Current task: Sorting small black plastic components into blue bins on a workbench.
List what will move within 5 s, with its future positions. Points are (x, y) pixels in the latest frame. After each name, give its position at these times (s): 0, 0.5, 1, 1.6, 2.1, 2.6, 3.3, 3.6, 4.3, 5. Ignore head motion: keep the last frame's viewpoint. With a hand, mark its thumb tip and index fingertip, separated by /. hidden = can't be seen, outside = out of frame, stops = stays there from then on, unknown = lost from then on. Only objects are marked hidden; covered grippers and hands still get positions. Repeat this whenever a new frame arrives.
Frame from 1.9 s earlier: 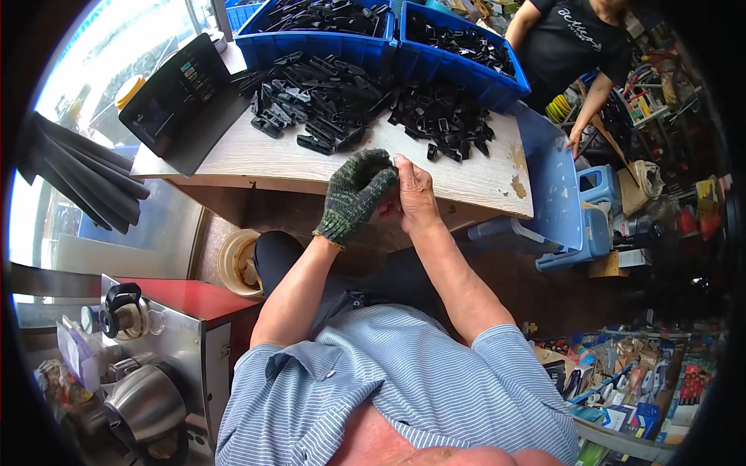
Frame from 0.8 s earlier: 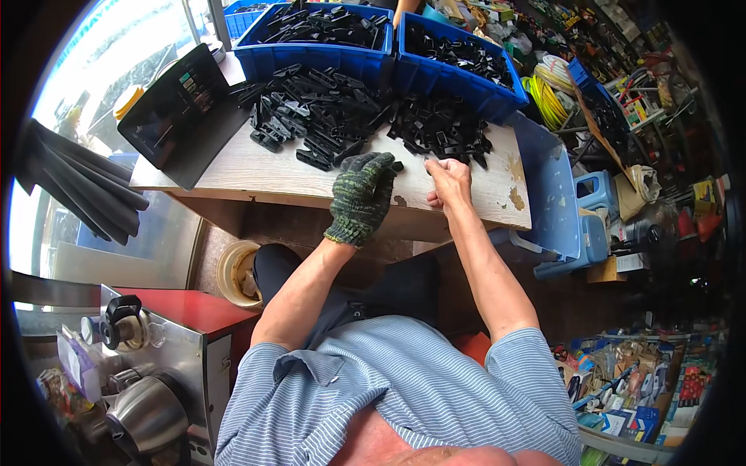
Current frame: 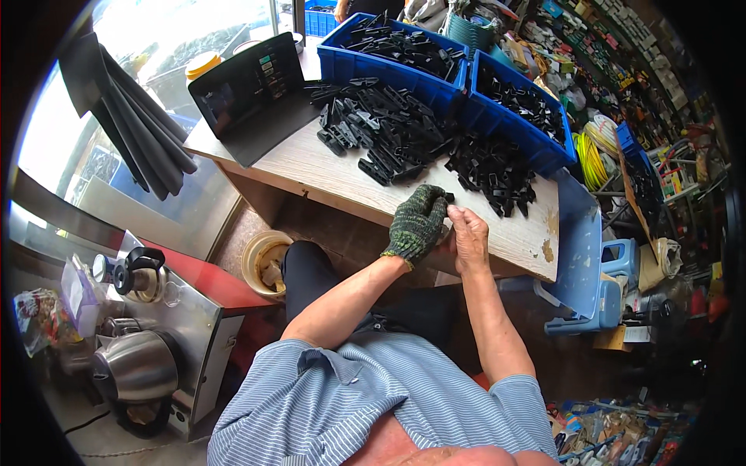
long black plastic clip body: (448, 198) (444, 194) (452, 198) (466, 218) (527, 237) (573, 252) hidden hidden hidden hidden
small black plastic lever: (457, 215) (452, 216) (481, 209) (473, 214) hidden hidden hidden hidden hidden hidden
long black plastic clip body: hidden (416, 170) (416, 170) (416, 170) (416, 170) (432, 178) (439, 187) (434, 185) (434, 185) (463, 199)
left hand: (443, 201)/(443, 197) (435, 192)/(430, 181) (444, 203)/(440, 200) (458, 210)/(458, 204) (468, 223)/(464, 206) (426, 181)/(431, 175) (448, 203)/(450, 187) (485, 224)/(478, 198) (484, 217)/(483, 214) (457, 205)/(454, 199)
right hand: (452, 207)/(443, 214) (462, 206)/(455, 223) (493, 201)/(480, 218) (483, 211)/(472, 221) (484, 214)/(480, 229) (558, 223)/(555, 230) (491, 205)/(498, 208) (497, 206)/(497, 216) (492, 201)/(487, 217) (505, 207)/(492, 221)

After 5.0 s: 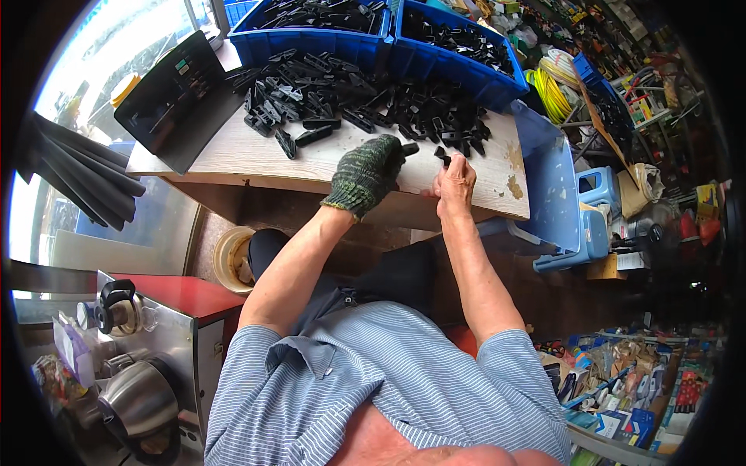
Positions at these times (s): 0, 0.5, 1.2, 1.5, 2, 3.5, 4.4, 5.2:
long black plastic clip body: (406, 150) (435, 169) (435, 172) (437, 173) (442, 170) (430, 174) hidden (432, 174)
left hand: (401, 158)/(398, 152) (422, 163)/(422, 160) (423, 165)/(422, 162) (430, 165)/(426, 161) (436, 170)/(435, 160) (419, 161)/(420, 159) (421, 176)/(421, 167) (421, 167)/(420, 162)
right hand: (456, 150)/(444, 167) (459, 156)/(439, 163) (456, 160)/(441, 171) (455, 161)/(444, 177) (456, 157)/(445, 175) (448, 161)/(442, 178) (435, 161)/(431, 177) (444, 160)/(434, 170)

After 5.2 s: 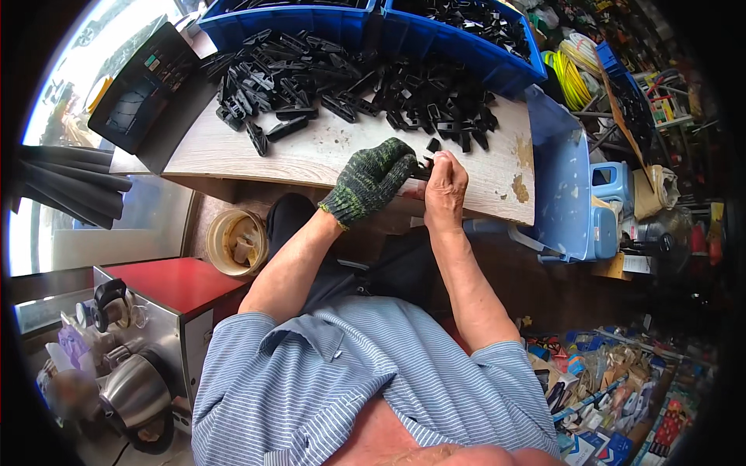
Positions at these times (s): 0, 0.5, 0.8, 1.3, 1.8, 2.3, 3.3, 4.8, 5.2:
small black plastic lever: (434, 146) (434, 146) (434, 146) (434, 146) (441, 142) (452, 143) (448, 155) hidden hidden
left hand: (409, 165)/(408, 158) (431, 169)/(433, 153) (433, 166)/(431, 149) (411, 157)/(409, 142) (430, 156)/(433, 144) (436, 147)/(448, 134) (256, 138)/(251, 129) (420, 158)/(417, 144) (424, 166)/(421, 147)
right hand: (438, 155)/(426, 165) (450, 158)/(444, 176) (448, 154)/(442, 171) (572, 166)/(562, 174) (448, 135)/(452, 143) (453, 132)/(444, 146) (462, 140)/(450, 163) (444, 150)/(435, 167) (451, 148)/(441, 165)

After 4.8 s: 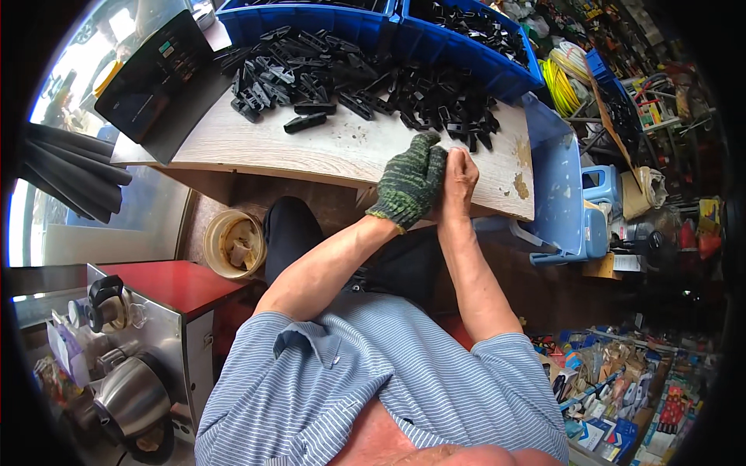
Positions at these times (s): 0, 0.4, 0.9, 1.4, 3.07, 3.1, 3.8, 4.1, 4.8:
long black plastic clip body: (304, 122) (304, 122) (327, 130) (373, 137) (367, 138) (367, 138) (389, 143) (399, 145) (416, 155)
small black plastic lever: hidden hidden hidden (480, 140) (449, 155) (448, 155) stops
left hand: (436, 154)/(432, 141) (441, 160)/(438, 143) (320, 120)/(309, 121) (374, 138)/(361, 137) (436, 152)/(432, 143) (436, 152)/(432, 144) (386, 136)/(374, 117) (392, 152)/(389, 146) (438, 158)/(433, 146)
right hand: (455, 148)/(447, 165) (462, 147)/(452, 162) (539, 157)/(534, 165) (467, 141)/(476, 133) (453, 143)/(450, 152) (450, 144)/(447, 153) (453, 143)/(441, 162) (460, 145)/(447, 161) (457, 154)/(446, 170)

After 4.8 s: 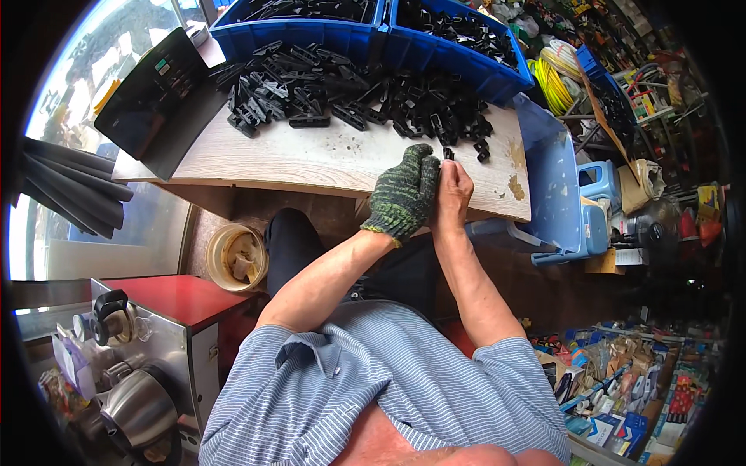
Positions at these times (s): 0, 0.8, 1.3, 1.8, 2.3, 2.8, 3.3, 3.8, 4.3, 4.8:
long black plastic clip body: (410, 162) (429, 172) (435, 172) (441, 171) hidden hidden hidden hidden hidden hidden
long black plastic clip body: (309, 121) (309, 121) (309, 121) (309, 121) (313, 132) (320, 125) (347, 139) (338, 141) (338, 141) (349, 139)
small black plastic lever: (449, 153) (449, 153) (449, 153) (449, 153) (449, 153) (451, 158) (456, 157) (406, 168) (412, 168) (417, 169)
left hand: (431, 164)/(426, 152) (413, 162)/(412, 160) (434, 174)/(434, 164) (416, 159)/(409, 142) (317, 128)/(311, 117) (311, 123)/(301, 123) (350, 140)/(339, 126) (406, 167)/(408, 151) (405, 148)/(403, 144) (350, 142)/(341, 134)
right hand: (450, 160)/(440, 176) (450, 156)/(439, 173) (449, 159)/(441, 176) (460, 157)/(450, 170) (540, 169)/(532, 179) (450, 150)/(462, 161) (454, 152)/(458, 162) (415, 156)/(407, 170) (415, 151)/(409, 166) (433, 156)/(423, 167)

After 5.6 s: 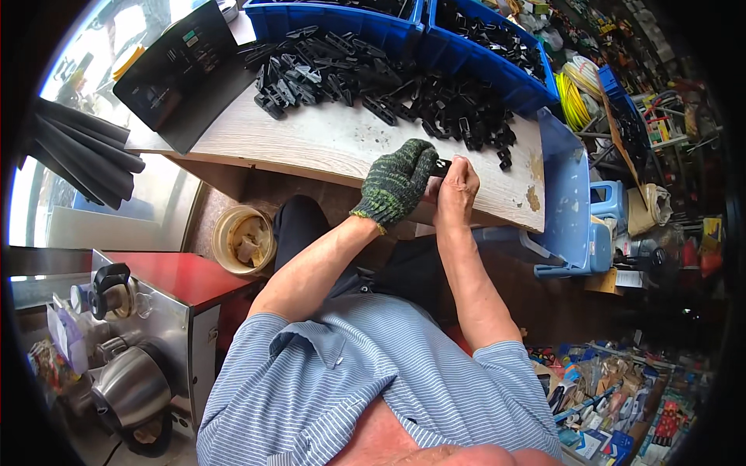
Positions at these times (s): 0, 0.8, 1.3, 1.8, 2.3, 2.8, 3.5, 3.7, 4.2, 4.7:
long black plastic clip body: (436, 170) (451, 175) hidden hidden hidden hidden hidden hidden hidden hidden
long black plastic clip body: (379, 111) (379, 111) (379, 111) (376, 117) (371, 122) (371, 122) (371, 122) (371, 122) (375, 118) (439, 170)
small black plastic lever: (505, 164) (505, 164) (505, 164) (508, 156) (493, 161) (461, 173) (459, 174) (459, 177) (444, 171) (453, 165)
left hand: (433, 162)/(432, 155) (429, 158)/(428, 140) (383, 128)/(373, 123) (375, 121)/(372, 115) (433, 155)/(434, 142) (450, 180)/(448, 180) (455, 169)/(450, 164) (450, 176)/(446, 169) (383, 131)/(375, 116) (424, 167)/(423, 160)
right hand: (456, 157)/(442, 166) (474, 158)/(461, 172) (535, 165)/(530, 178) (507, 161)/(508, 171) (496, 167)/(492, 171) (461, 175)/(459, 178) (463, 169)/(452, 176) (463, 166)/(450, 176) (455, 156)/(445, 170) (469, 155)/(452, 166)

